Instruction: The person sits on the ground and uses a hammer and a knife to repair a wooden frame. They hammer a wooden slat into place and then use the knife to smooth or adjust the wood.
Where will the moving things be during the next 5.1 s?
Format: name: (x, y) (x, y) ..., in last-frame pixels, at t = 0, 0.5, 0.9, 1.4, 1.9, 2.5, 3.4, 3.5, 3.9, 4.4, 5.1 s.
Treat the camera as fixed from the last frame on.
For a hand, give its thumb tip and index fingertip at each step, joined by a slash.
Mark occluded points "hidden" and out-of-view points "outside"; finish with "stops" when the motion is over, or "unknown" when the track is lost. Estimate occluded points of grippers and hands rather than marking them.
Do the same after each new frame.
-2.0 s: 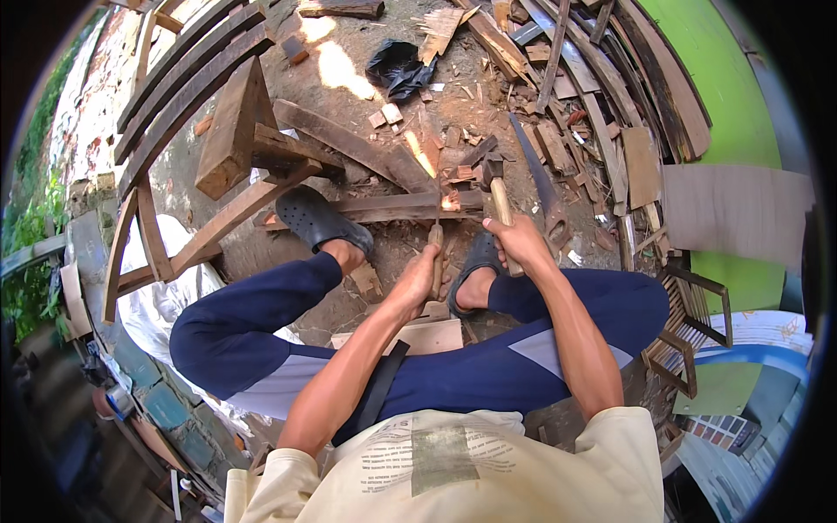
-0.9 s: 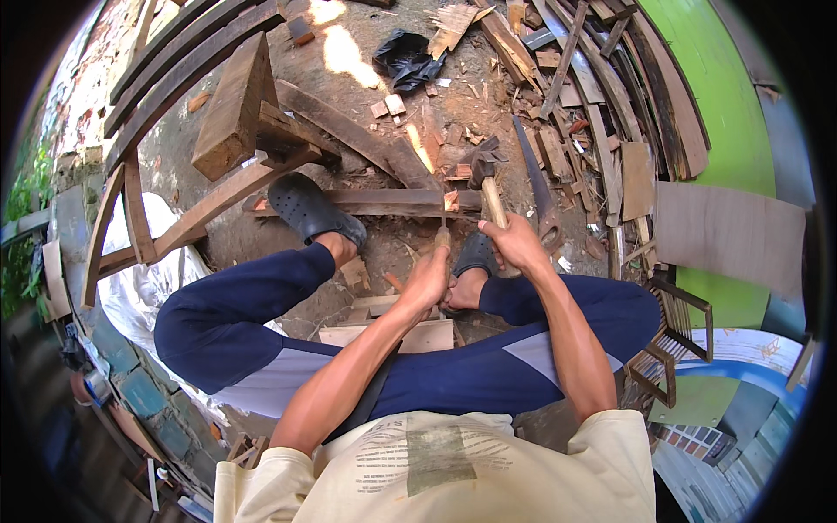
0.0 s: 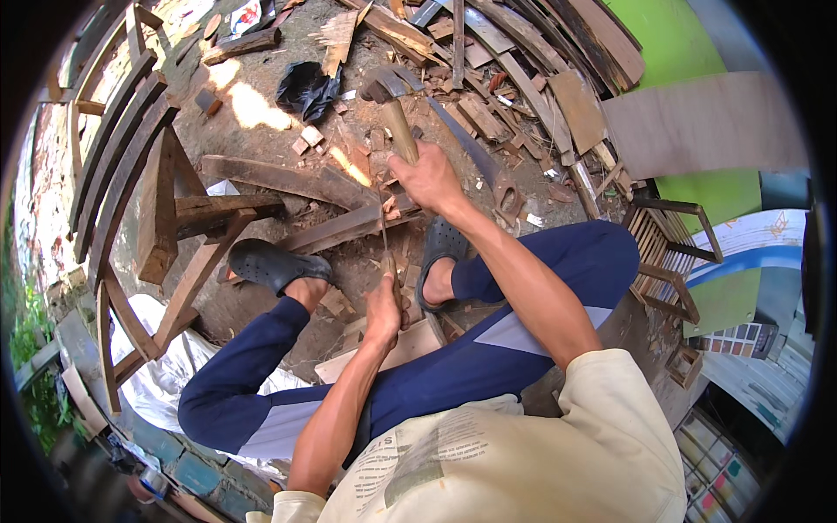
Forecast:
claw hammer with wooden handle: (400, 131) (397, 147) (407, 182) (453, 161) (464, 199) (453, 201) stops
long knife with wooden handle: (387, 251) (384, 237) (380, 236) (353, 216) (399, 236) (389, 242) (394, 244) (386, 239) (368, 235) (381, 262) (362, 257)
left hand: (387, 272)/(402, 287) (379, 255)/(397, 272) (369, 235)/(387, 254) (345, 220)/(364, 244) (406, 246)/(417, 267) (394, 247)/(412, 266) (396, 254)/(410, 275) (388, 249)/(401, 272) (383, 258)/(358, 270) (391, 297)/(357, 303) (380, 273)/(373, 251)
right hand: (394, 169)/(400, 177) (396, 182)/(405, 187) (414, 208)/(419, 217) (443, 194)/(462, 207) (449, 220)/(465, 231) (443, 222)/(458, 232) stops

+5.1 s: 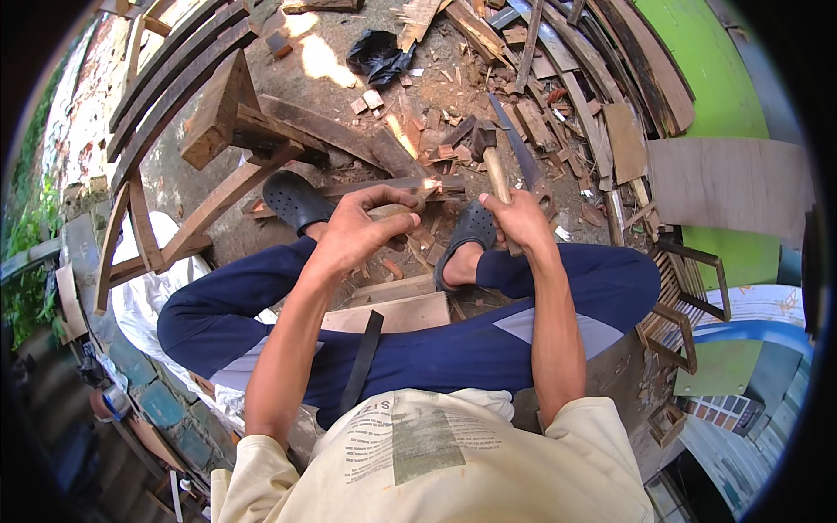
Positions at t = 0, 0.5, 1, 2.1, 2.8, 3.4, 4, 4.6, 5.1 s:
claw hammer with wooden handle: (498, 178) (528, 221) (514, 319) (503, 314) (474, 284) (464, 292) (497, 243) (510, 229) (493, 171)
long knife with wooden handle: (403, 204) (433, 227) (442, 218) (439, 208) (429, 198) (431, 197) (403, 161) (405, 164) (445, 225)
left hand: (418, 221)/(413, 204) (462, 230)/(457, 217) (470, 242)/(468, 218) (463, 243)/(465, 228) (461, 217)/(455, 214) (456, 214)/(450, 210) (421, 145)/(417, 152) (438, 157)/(429, 156) (468, 268)/(470, 248)
right hand: (481, 198)/(494, 212) (500, 254)/(512, 267) (481, 332)/(490, 330) (478, 330)/(498, 328) (457, 325)/(478, 318) (459, 314)/(473, 304) (480, 261)/(487, 265) (489, 243)/(490, 256) (489, 192)/(498, 201)

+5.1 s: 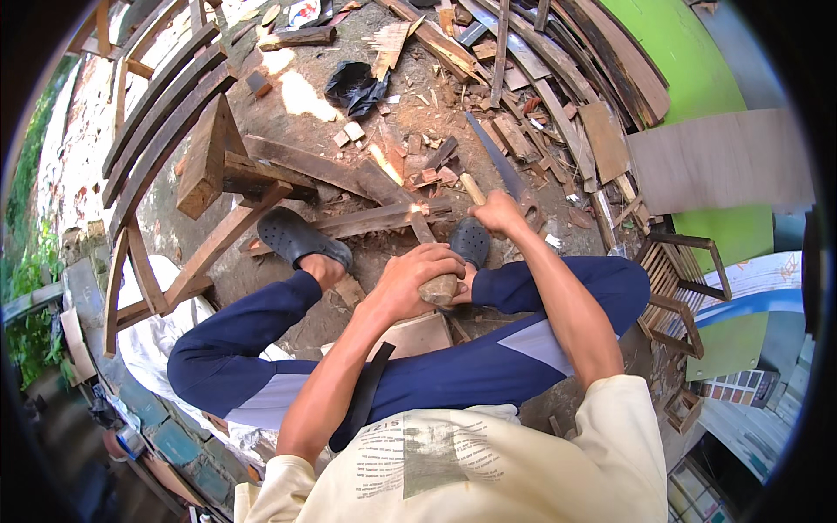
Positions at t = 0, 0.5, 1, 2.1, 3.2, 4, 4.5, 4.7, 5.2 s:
claw hammer with wooden handle: (473, 191) (456, 203) (483, 207) stops
long knife with wooden handle: (430, 251) (353, 242) (479, 242) (487, 240) (474, 144) (481, 155) (482, 161) (490, 166) (488, 163)
dark notched wooden slat: (356, 222) (356, 222) (356, 222) (352, 246) (353, 228) (333, 255) (330, 257) stops
left hand: (457, 290)/(457, 271) (383, 233)/(366, 214) (451, 261)/(455, 206) (404, 251)/(380, 219) (363, 223)/(356, 198) (387, 209)/(385, 204) (416, 228)/(407, 199) (427, 233)/(415, 205) (427, 230)/(426, 220)
right hand: (472, 212)/(482, 218) (437, 174)/(449, 189) (475, 200)/(462, 211) (470, 208)/(476, 222) (432, 182)/(455, 153) (438, 205)/(458, 182) (455, 214)/(469, 191) stops

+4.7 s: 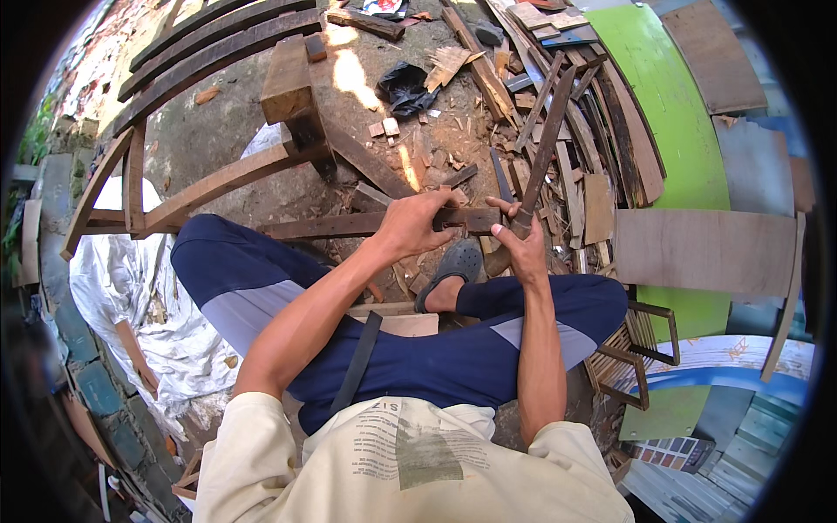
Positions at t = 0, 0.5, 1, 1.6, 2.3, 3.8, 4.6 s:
long knife with wooden handle: (531, 194) (530, 191) (527, 182) (529, 172) (501, 154) (442, 156) (479, 154)
dark notched wooden slat: (371, 225) (368, 223) (386, 221) (392, 212) (427, 96) (401, 127) (446, 135)
left hand: (455, 235)/(451, 207) (458, 231)/(462, 222) (451, 212)/(451, 208) (437, 232)/(418, 194) (432, 4)/(432, 41) (325, 29)/(315, 25) (418, 14)/(390, 17)
right hand: (493, 227)/(508, 211) (493, 226)/(507, 210) (491, 218)/(503, 204) (491, 204)/(505, 192) (460, 179)/(471, 172) (416, 207)/(443, 189) (439, 202)/(464, 190)

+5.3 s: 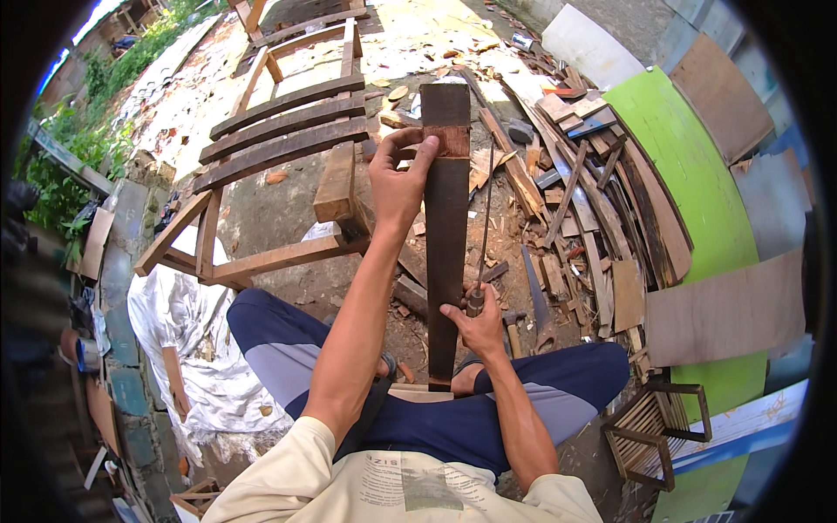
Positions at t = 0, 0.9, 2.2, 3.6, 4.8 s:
long knife with wooden handle: (483, 261) (489, 267) (495, 262) (507, 243) (503, 251)
dark notched wooden slat: (445, 242) (460, 240) (462, 235) (485, 209) (448, 231)
left hand: (429, 137)/(420, 136) (461, 159)/(436, 155) (431, 160)/(424, 153) (459, 120)/(486, 130) (481, 189)/(435, 167)
right hand: (444, 305)/(466, 291) (451, 305)/(476, 290) (468, 300)/(489, 288) (471, 287)/(498, 285) (459, 289)/(472, 288)

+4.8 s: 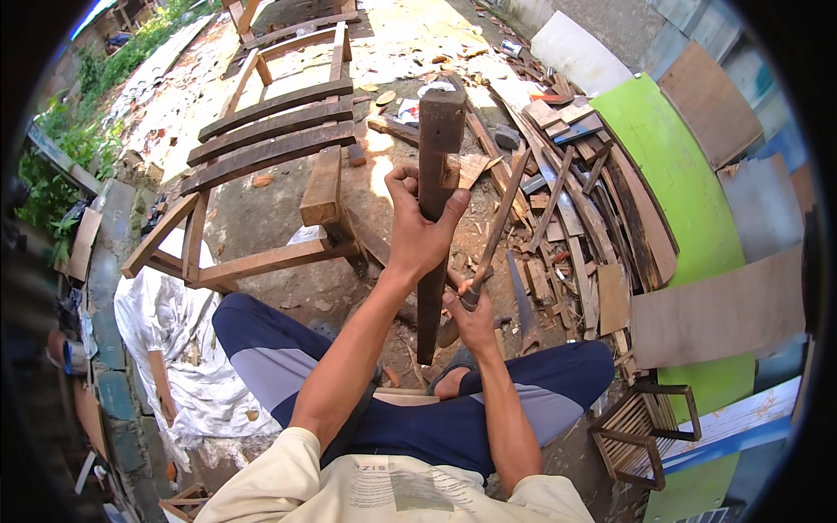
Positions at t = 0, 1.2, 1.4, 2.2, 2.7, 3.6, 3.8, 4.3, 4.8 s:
long knife with wooden handle: (488, 255) (456, 275) (455, 273) (501, 262) (507, 258) (415, 317) (416, 322) (420, 316) (428, 313)
dark notched wooden slat: (433, 235) (404, 252) (404, 252) (433, 232) (446, 260) (440, 278) stops
left hand: (466, 193)/(421, 171) (405, 166)/(361, 166) (400, 167)/(357, 166) (319, 174)/(323, 164) (356, 206)/(350, 223) (361, 285)/(371, 296) stops
right hand: (443, 293)/(457, 292) (423, 311)/(435, 302) (422, 312)/(436, 304) (475, 297)/(493, 278) (498, 291)/(516, 263) (422, 322)/(416, 339) stops

